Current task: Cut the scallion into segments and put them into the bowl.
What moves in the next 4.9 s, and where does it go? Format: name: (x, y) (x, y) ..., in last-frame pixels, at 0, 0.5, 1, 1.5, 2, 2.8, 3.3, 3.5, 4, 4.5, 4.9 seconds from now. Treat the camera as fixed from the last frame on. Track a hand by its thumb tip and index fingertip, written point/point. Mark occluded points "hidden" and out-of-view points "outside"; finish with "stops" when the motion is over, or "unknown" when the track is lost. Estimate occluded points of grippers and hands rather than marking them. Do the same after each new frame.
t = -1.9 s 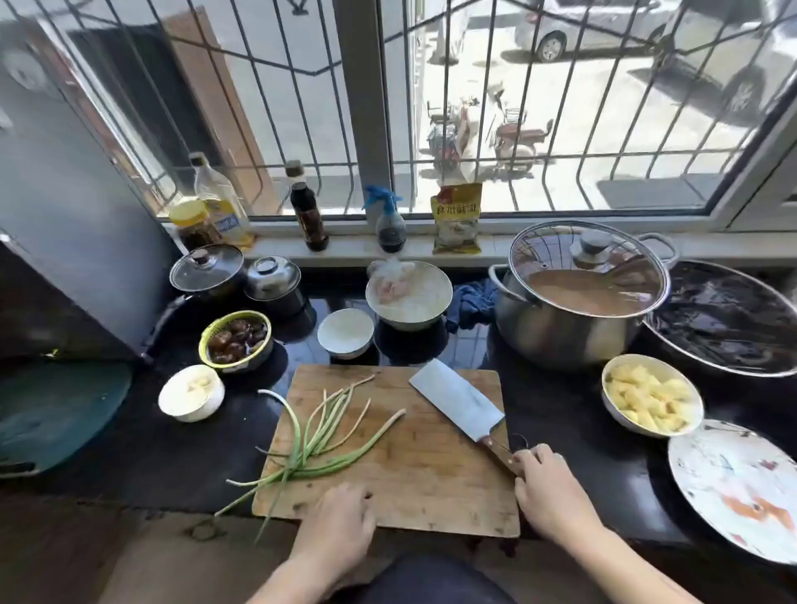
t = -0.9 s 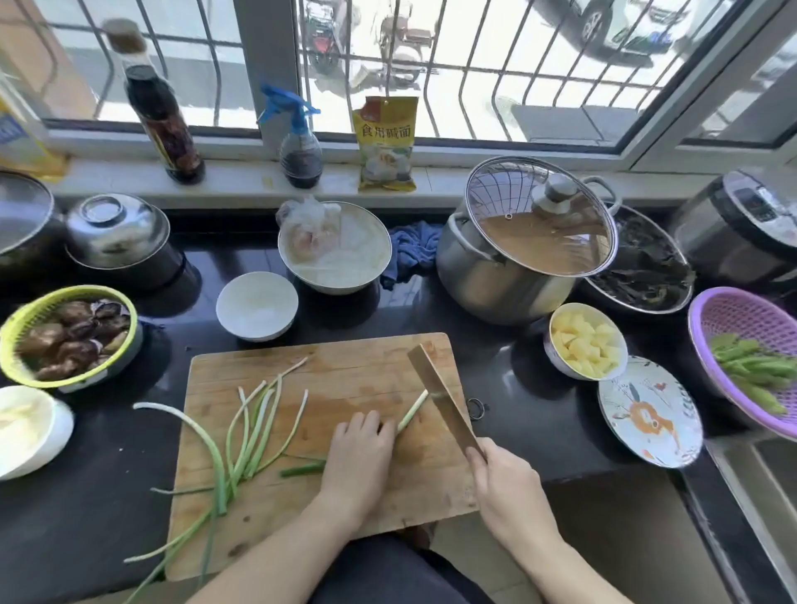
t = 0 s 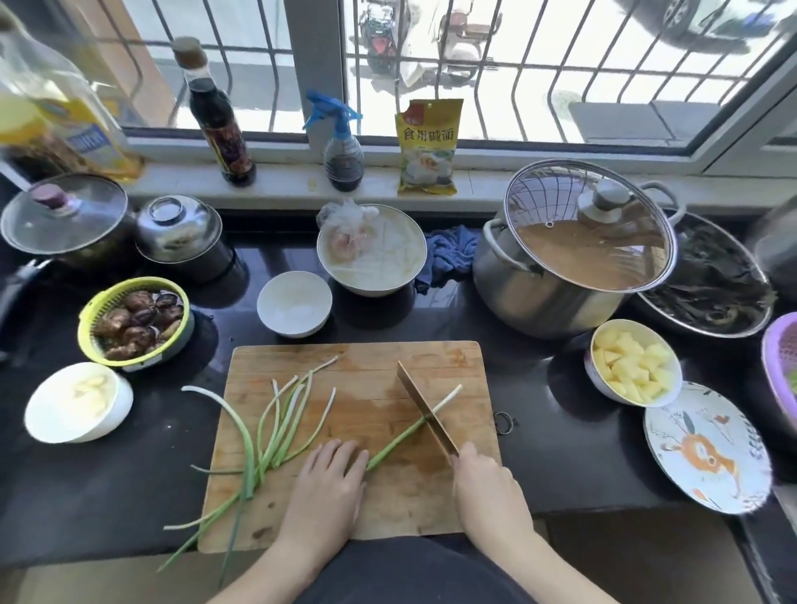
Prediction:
cleaver with wooden handle: (431, 417) (422, 400) (416, 400) (399, 452) (394, 461) (384, 462) (396, 433) (466, 409) (517, 420) (510, 399) (429, 368)
thick leafy scallion: (390, 447) (382, 440) (362, 462) (366, 487) (366, 456) (373, 451) (355, 465) (386, 441) (439, 426) (457, 399) (281, 291)
left hand: (353, 490)/(359, 460) (351, 485)/(354, 465) (313, 520)/(331, 480) (336, 512)/(327, 490) (329, 484)/(327, 477) (326, 499)/(343, 464) (308, 504)/(325, 496) (362, 453)/(368, 449) (410, 435)/(422, 437) (438, 407)/(444, 410) (287, 311)/(278, 312)
right hand: (462, 464)/(464, 473) (441, 439)/(451, 454) (436, 438)/(448, 450) (426, 496)/(440, 510) (419, 507)/(432, 526) (409, 508)/(421, 521) (418, 470)/(423, 491) (479, 449)/(475, 468) (528, 460)/(526, 478) (523, 438)/(526, 459) (447, 404)/(450, 422)

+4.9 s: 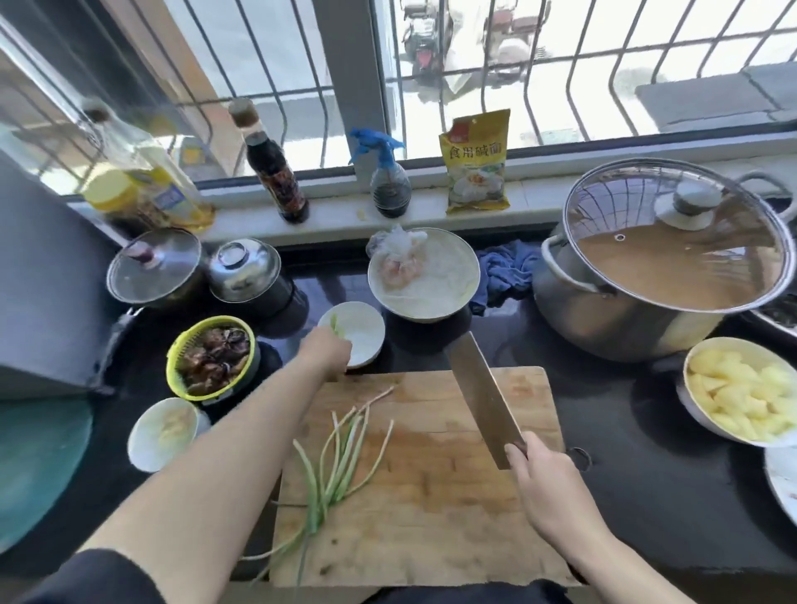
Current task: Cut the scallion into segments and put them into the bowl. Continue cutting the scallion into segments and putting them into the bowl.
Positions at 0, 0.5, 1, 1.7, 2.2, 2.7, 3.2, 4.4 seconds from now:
cleaver with wooden handle: (488, 406) (485, 409) (495, 431) (531, 461) (477, 449) (463, 454) (478, 437) (496, 414)
thick leafy scallion: (335, 325) (351, 337) stops
thin scallion with pointed tip: (352, 426) (352, 426) (379, 398) (439, 449) (443, 447) (440, 453) (436, 454) (360, 330)
left hand: (341, 344)/(333, 344) (322, 389)/(331, 385) (371, 396)/(372, 394) (427, 490)/(418, 470) (427, 459)/(427, 462) (427, 464)/(425, 466) (427, 457)/(428, 464) (364, 332)/(354, 333)
right hand: (511, 444)/(515, 465) (507, 448)/(511, 471) (520, 473)/(529, 499) (555, 510)/(565, 533) (517, 508)/(510, 517) (490, 506)/(500, 527) (502, 480)/(507, 497) (519, 452)/(526, 477)

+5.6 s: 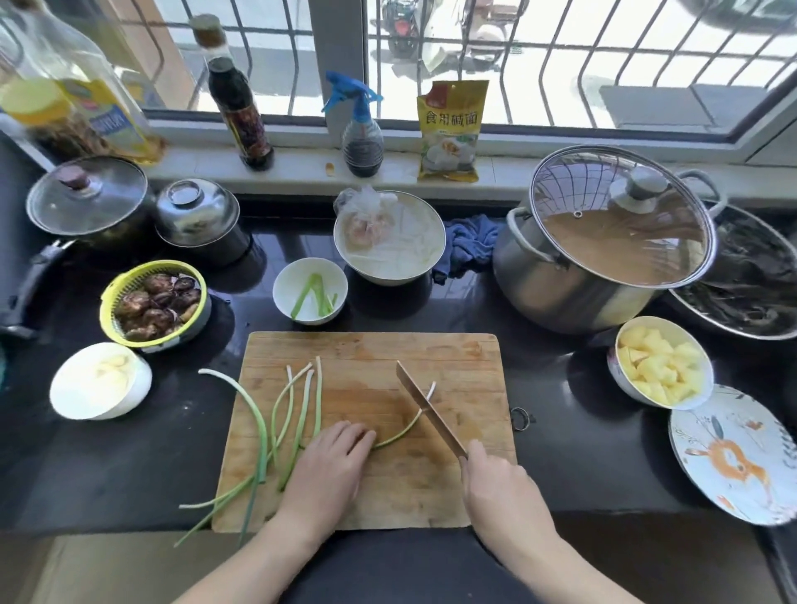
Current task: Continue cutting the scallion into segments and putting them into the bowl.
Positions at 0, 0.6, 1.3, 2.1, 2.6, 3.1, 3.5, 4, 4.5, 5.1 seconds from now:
cleaver with wooden handle: (435, 417) (465, 403) (476, 412) (405, 399) (392, 444) (368, 426) (461, 400) (519, 402) (536, 400) (506, 378)
thin curved scallion: (389, 440) (417, 437) (382, 455) (383, 433) (354, 453) (352, 447) (390, 430) (404, 432) (468, 426) (431, 381)
left hand: (350, 473)/(368, 440) (392, 451)/(403, 439) (341, 470)/(343, 469) (353, 464)/(351, 463) (323, 475)/(323, 463) (329, 459)/(326, 475) (374, 430)/(374, 431) (393, 430)/(394, 430) (455, 421)/(456, 430) (435, 387)/(428, 389)
right hand: (469, 465)/(475, 476) (487, 450)/(498, 464) (493, 457)/(501, 475) (430, 444)/(439, 455) (422, 485)/(435, 497) (394, 463)/(402, 477) (481, 436)/(487, 459) (540, 441)/(544, 465) (555, 437)/(558, 458) (527, 414)/(533, 436)

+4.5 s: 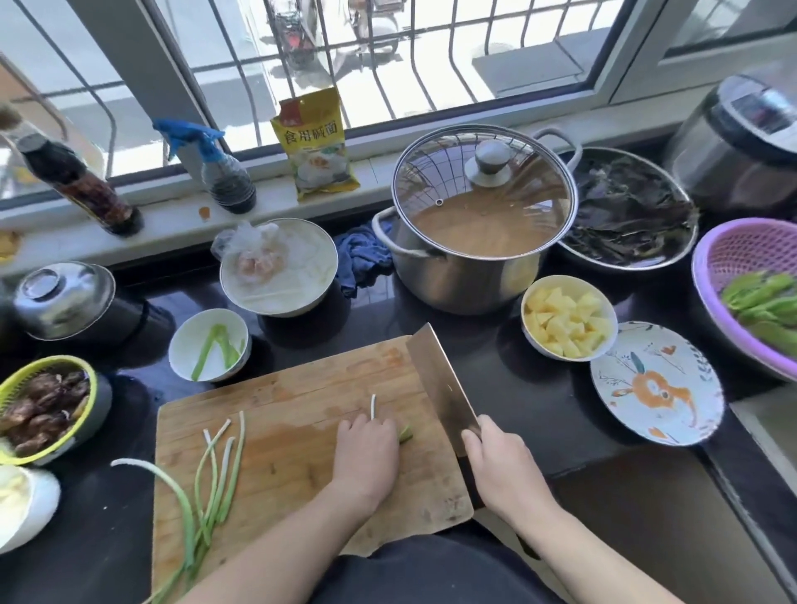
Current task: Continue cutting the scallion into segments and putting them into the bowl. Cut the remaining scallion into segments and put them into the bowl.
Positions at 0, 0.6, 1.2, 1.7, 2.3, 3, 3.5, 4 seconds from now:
cleaver with wooden handle: (446, 395) (411, 382) (332, 397) (344, 426) (379, 438) (345, 414) (347, 465) (339, 451)
thin curved scallion: (402, 435) (357, 400) (216, 348) hidden hidden hidden hidden hidden
short straight scallion: (233, 472) (233, 472) (233, 472) (222, 461) (347, 450) (339, 463) (333, 468) (325, 468)
left hand: (382, 436)/(386, 444) (356, 407)/(352, 410) (189, 331)/(194, 352) (229, 467)/(222, 468) (343, 459)/(340, 454) (322, 482)/(313, 477) (314, 480)/(313, 481) (305, 478)/(302, 489)
right hand: (469, 428)/(476, 447) (438, 413)/(448, 433) (361, 425)/(370, 446) (374, 454)/(385, 474) (408, 477)/(423, 495) (375, 448)/(385, 463) (383, 512)/(390, 519) (369, 488)/(383, 503)

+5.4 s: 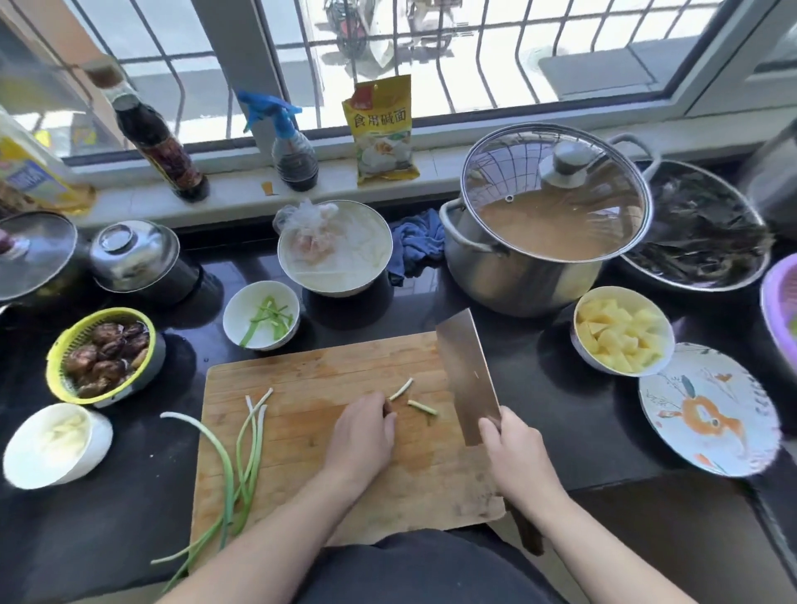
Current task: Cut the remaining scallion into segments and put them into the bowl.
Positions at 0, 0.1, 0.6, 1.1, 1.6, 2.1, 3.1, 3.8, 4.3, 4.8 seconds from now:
cleaver with wooden handle: (471, 384) (477, 388) (486, 385) (449, 376) (410, 379) (405, 409) (377, 403) (351, 439) (410, 396) (485, 381)
short straight scallion: (394, 401) (417, 402) (416, 386) (385, 379) (266, 313) hidden hidden hidden hidden hidden
medium scallion with white stem: (253, 462) (253, 462) (253, 462) (253, 462) (253, 462) (271, 448) (368, 431) (354, 438) (366, 427) (392, 411)
left hand: (393, 410)/(390, 415) (419, 399)/(415, 400) (413, 381)/(411, 385) (387, 398)/(391, 396) (257, 293)/(247, 298) (270, 441)/(267, 453) (329, 459)/(343, 447) (324, 456)/(330, 451) (344, 434)/(347, 432) (380, 412)/(381, 409)
right hand: (487, 418)/(486, 437) (496, 422)/(496, 444) (506, 420)/(508, 440) (470, 408)/(474, 428) (433, 412)/(439, 434) (430, 443)/(441, 464) (415, 448)/(412, 456) (376, 481)/(384, 495) (426, 435)/(427, 447) (504, 419)/(506, 440)

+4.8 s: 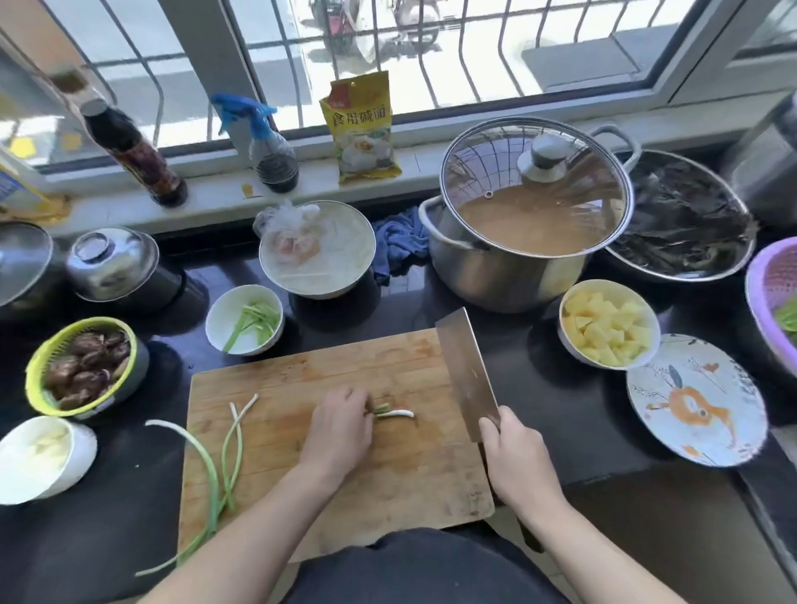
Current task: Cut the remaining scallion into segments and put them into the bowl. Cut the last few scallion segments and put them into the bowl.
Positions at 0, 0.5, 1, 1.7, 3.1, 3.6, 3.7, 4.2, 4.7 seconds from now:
cleaver with wooden handle: (470, 380) (435, 376) (369, 391) (394, 403) (393, 420) (374, 411) (373, 434) (332, 406) (446, 378)
medium scallion with white stem: (379, 412) (369, 399) (248, 321) hidden hidden hidden hidden hidden hidden
slender pale scallion: (225, 448) (225, 448) (225, 448) (241, 446) (355, 438) (348, 443) (337, 443) (338, 448) (388, 428)
long thin scallion: (234, 479) (234, 479) (234, 479) (205, 462) (231, 473) stops
left hand: (366, 414)/(367, 411) (355, 410)/(355, 409) (231, 321)/(227, 320) (202, 421)/(189, 429) (335, 449)/(340, 444) (328, 445)/(327, 430) (319, 449)/(317, 430) (319, 449)/(319, 454) (377, 433)/(379, 433)
right hand: (489, 418)/(492, 439) (458, 409)/(464, 429) (397, 421)/(404, 441) (420, 435)/(431, 455) (426, 459)/(437, 472) (402, 453)/(415, 469) (401, 480)/(412, 496) (356, 454)/(356, 467) (467, 419)/(467, 439)

